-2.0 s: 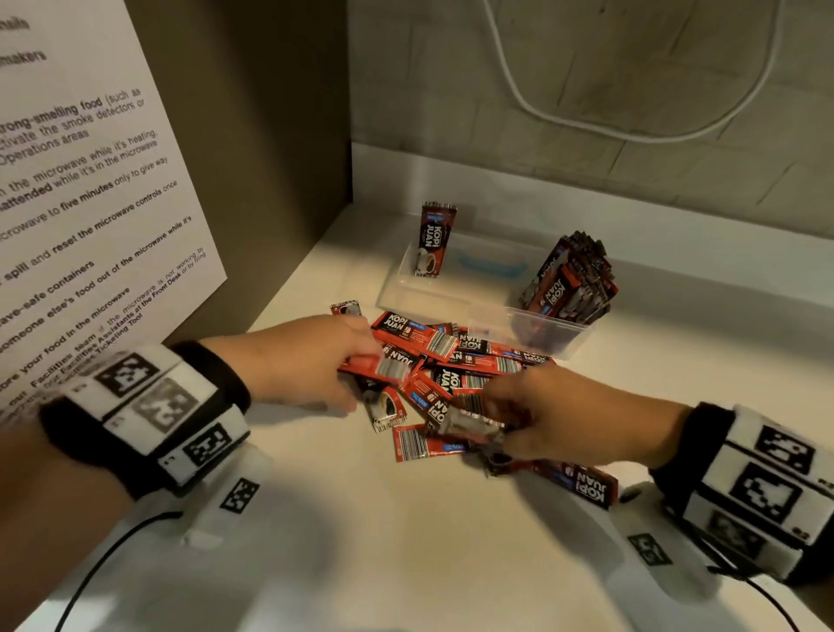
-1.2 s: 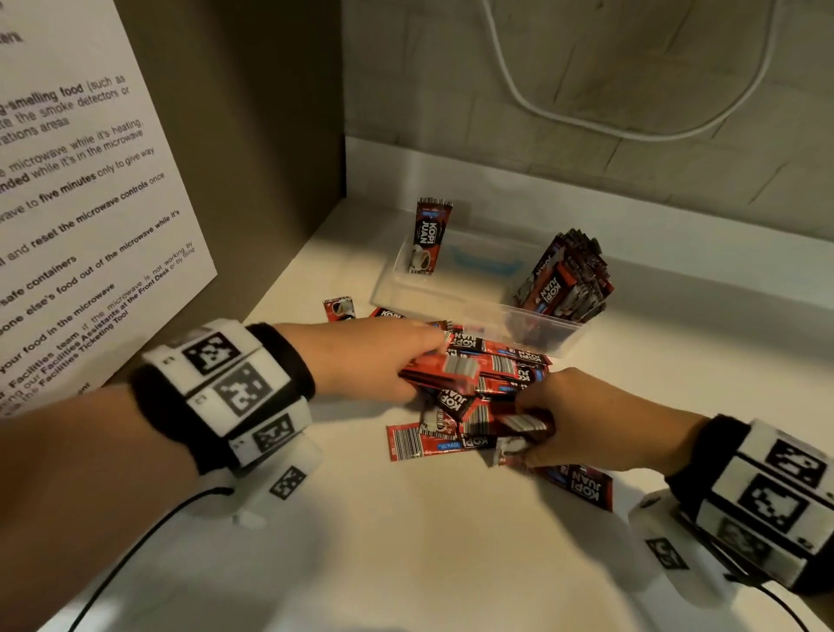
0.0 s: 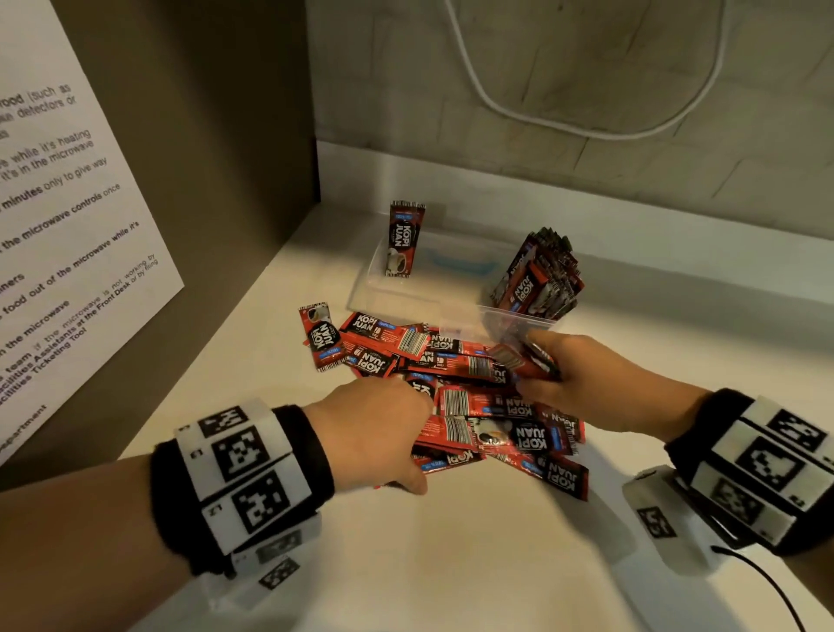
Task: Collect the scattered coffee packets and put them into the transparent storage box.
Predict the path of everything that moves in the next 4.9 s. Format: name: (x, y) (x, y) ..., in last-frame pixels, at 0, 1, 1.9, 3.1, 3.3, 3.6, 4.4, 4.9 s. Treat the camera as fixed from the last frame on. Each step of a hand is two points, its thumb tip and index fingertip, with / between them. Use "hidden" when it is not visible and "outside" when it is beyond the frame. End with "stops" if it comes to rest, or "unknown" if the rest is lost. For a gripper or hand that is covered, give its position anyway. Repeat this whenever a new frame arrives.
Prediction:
bunch of red coffee packets: (437, 427) (415, 274) (475, 203) hidden hidden hidden hidden hidden
bunch of red coffee packets: (524, 357) (504, 322) hidden hidden hidden hidden hidden hidden
left hand: (430, 479)/(412, 430) (427, 293)/(433, 263) (504, 216)/(499, 199) (530, 239)/(542, 271) (541, 231)/(557, 272) (537, 234)/(554, 264) (522, 260)/(538, 275) (535, 223)/(538, 268)
right hand: (515, 381)/(502, 371) (492, 324)/(485, 323) (560, 159)/(561, 136) (574, 216)/(541, 250) (570, 213)/(537, 246) (574, 219)/(539, 247) (581, 229)/(555, 244) (585, 225)/(559, 243)

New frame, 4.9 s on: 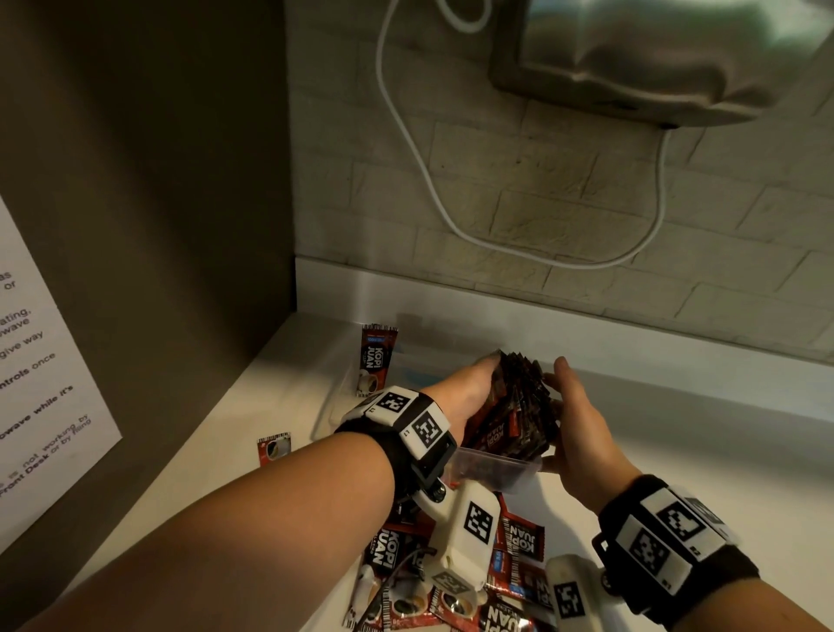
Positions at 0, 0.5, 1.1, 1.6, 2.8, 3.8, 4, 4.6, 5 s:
bunch of red coffee packets: hidden hidden hidden hidden (254, 522) (323, 564) (328, 550) (361, 491) (361, 496)
bunch of red coffee packets: hidden hidden hidden hidden (398, 551) outside outside outside (463, 545)
left hand: (507, 352)/(514, 392) (483, 344)/(476, 342) (351, 545)/(328, 405) (339, 609)/(377, 506) (272, 519)/(273, 482) (308, 603)/(352, 540) (307, 597)/(317, 565) (357, 514)/(390, 459) (348, 502)/(364, 486)
right hand: (556, 360)/(533, 372) (582, 355)/(570, 365) outside/(411, 515) outside/(402, 556) (412, 576)/(399, 539) outside outside outside (466, 566)/(458, 529)

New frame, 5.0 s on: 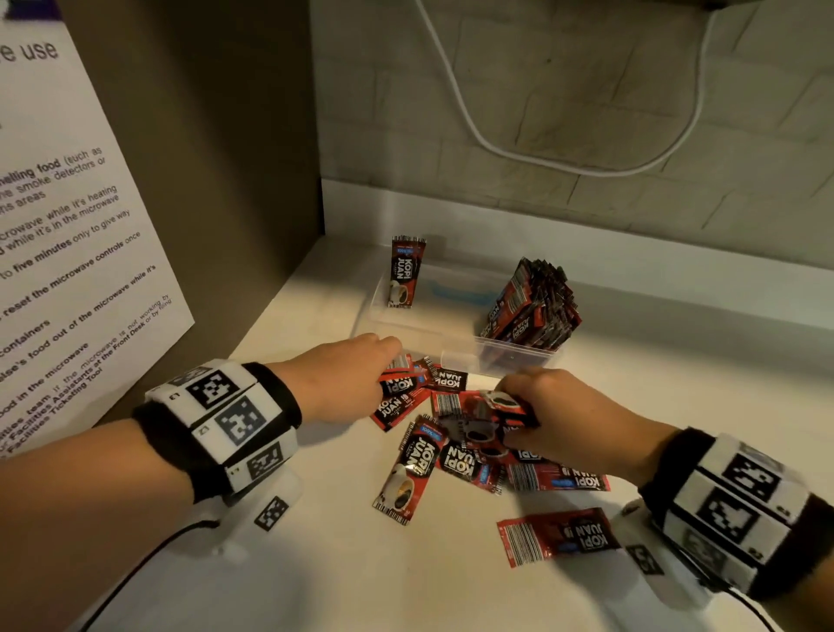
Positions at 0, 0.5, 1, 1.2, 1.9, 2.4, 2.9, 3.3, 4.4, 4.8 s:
bunch of red coffee packets: (397, 378) (427, 429) (468, 422) (468, 427) (399, 375) (395, 358) (403, 292) (442, 298) (468, 283) (506, 309)
bunch of red coffee packets: (489, 414) (501, 413) (543, 533) (542, 530) (517, 432) (481, 436) (480, 388) (492, 292) hidden hidden
left hand: (387, 383)/(400, 370) (427, 480)/(415, 433) (461, 451)/(479, 430) (465, 475)/(480, 421) (397, 397)/(393, 366) (381, 382)/(391, 374) (436, 291)/(434, 297) (483, 291)/(496, 283) (493, 266)/(470, 259) (537, 311)/(522, 293)
right hand: (492, 429)/(484, 403) (509, 430)/(510, 407) (558, 576)/(517, 520) (556, 578)/(524, 521) (509, 449)/(491, 422) (485, 472)/(473, 442) (461, 414)/(466, 402) (469, 257)/(459, 255) (604, 201)/(591, 201) (597, 249)/(588, 257)

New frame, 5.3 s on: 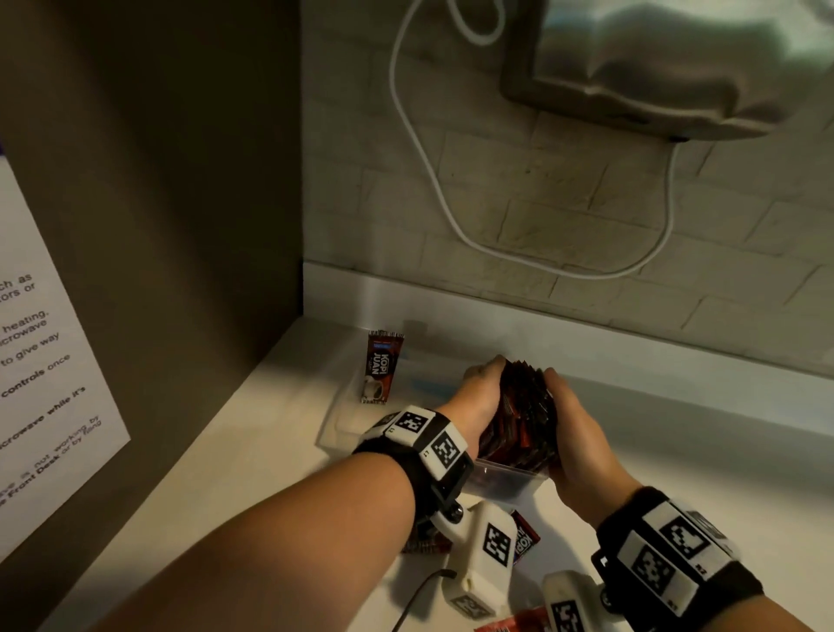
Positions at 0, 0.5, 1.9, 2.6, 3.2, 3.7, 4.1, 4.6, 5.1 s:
small bunch of red coffee packets: hidden hidden (365, 540) (354, 546) (360, 539) (355, 531) (466, 566) (477, 611) (446, 435)
small bunch of red coffee packets: hidden hidden outside (479, 571) (445, 589) (505, 527) (522, 579) (522, 587) (516, 420)
left hand: (512, 354)/(513, 376) (497, 357)/(519, 390) (390, 543)/(366, 521) (296, 596)/(309, 593) (344, 545)/(385, 514) (333, 553)/(340, 522) (468, 585)/(459, 580) (454, 628)/(442, 584) (475, 470)/(505, 465)
right hand: (542, 370)/(520, 376) (546, 370)/(521, 378) outside/(499, 604) (478, 562)/(445, 550) (437, 602)/(412, 563) (503, 542)/(495, 543) (510, 628)/(486, 578) (506, 624)/(500, 589) (491, 422)/(474, 419)

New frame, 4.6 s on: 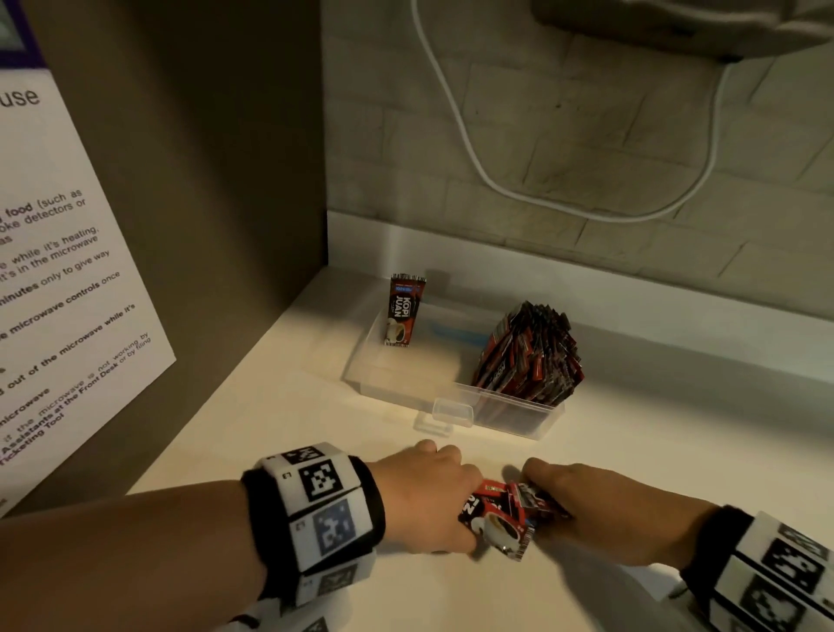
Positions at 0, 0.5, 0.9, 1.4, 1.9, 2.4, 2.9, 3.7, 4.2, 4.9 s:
red coffee packet: (404, 310) (404, 310) (404, 310) (404, 310) (404, 310) (404, 310) (415, 331) (433, 365) (454, 371) (475, 345)
small bunch of red coffee packets: (495, 519) (470, 359) (460, 335) (461, 312) (497, 347) hidden hidden hidden hidden hidden
small bunch of red coffee packets: (538, 502) (539, 339) hidden hidden hidden hidden hidden hidden hidden hidden
left hand: (474, 530)/(463, 497) (497, 391)/(527, 387) (482, 364)/(503, 358) (481, 326)/(467, 339) (482, 383)/(491, 373) (563, 350)/(517, 345) (468, 285)/(451, 297) (428, 341)/(431, 314) (438, 390)/(409, 344) (459, 375)/(480, 362)
right hand: (522, 531)/(517, 502) (514, 339)/(497, 340) (504, 287)/(423, 311) (613, 279)/(606, 285) (607, 304)/(598, 310) (584, 312)/(573, 320) (589, 314)/(574, 322) (582, 319)/(567, 330) (576, 322)/(560, 336) (571, 321)/(548, 333)

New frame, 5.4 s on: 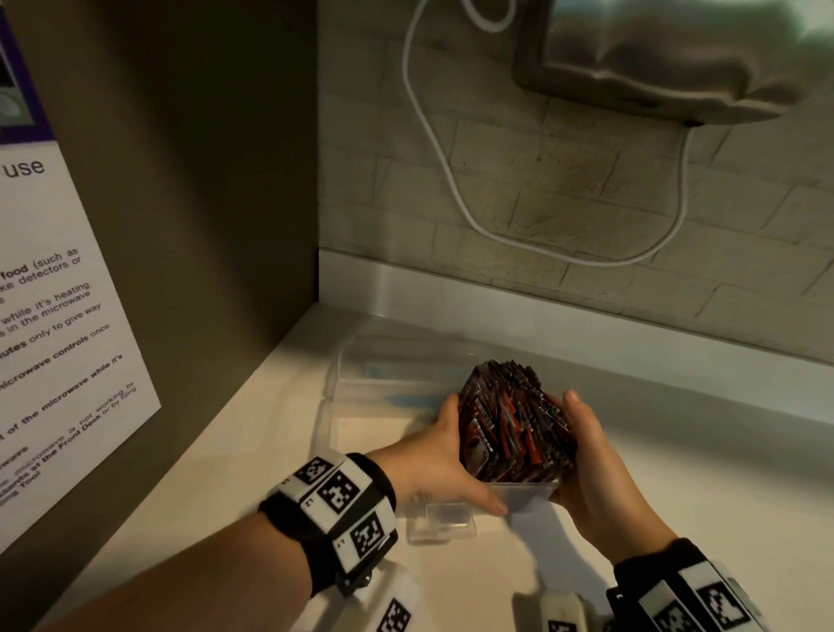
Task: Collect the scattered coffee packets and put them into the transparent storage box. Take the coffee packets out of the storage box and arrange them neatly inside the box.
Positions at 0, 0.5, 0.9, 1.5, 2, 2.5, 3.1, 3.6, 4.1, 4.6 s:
transparent plastic storage box: (437, 456) (432, 475) (424, 474) stops
thick stack of red coffee packets: (513, 424) (520, 449) (518, 452) (498, 434) (503, 436) (502, 439) (497, 441) (484, 442) stops
handful of red coffee packets: hidden hidden hidden (459, 450) (442, 450) (435, 449) (438, 452) (411, 420) (347, 376) (304, 360)
left hand: (509, 510)/(474, 393) (506, 522)/(477, 420) (490, 489)/(480, 419) (478, 487)/(487, 437) (465, 488)/(470, 440) (459, 471)/(465, 436) (466, 476)/(471, 440) (435, 415)/(436, 401) (382, 376)/(385, 369) (341, 361)/(351, 348)
right hand: (562, 393)/(509, 400) (580, 424)/(524, 414) (566, 420)/(549, 397) (472, 467)/(483, 385) (475, 463)/(488, 391) (472, 453)/(482, 397) (451, 466)/(470, 397) (481, 397)/(485, 369) (366, 376)/(381, 327) (390, 366)/(377, 361)

